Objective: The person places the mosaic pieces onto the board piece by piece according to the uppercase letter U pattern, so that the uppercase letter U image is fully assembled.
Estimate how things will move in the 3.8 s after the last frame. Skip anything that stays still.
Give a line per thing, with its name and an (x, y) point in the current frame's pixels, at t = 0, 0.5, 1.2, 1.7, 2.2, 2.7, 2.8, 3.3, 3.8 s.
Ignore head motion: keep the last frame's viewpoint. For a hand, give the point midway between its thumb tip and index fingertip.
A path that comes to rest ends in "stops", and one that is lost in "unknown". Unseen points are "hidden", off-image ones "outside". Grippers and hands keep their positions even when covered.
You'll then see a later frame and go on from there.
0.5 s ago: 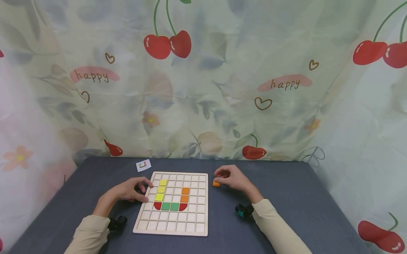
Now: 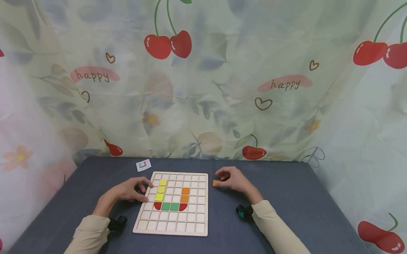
orange square mosaic tile: (216, 183) (216, 183) (216, 182) (214, 180) (212, 179) (206, 181) (204, 180) (198, 180) (190, 181)
right hand: (214, 178) (213, 180) (212, 180) (211, 178) (208, 176) (203, 175) (203, 175) (197, 176) (190, 178)

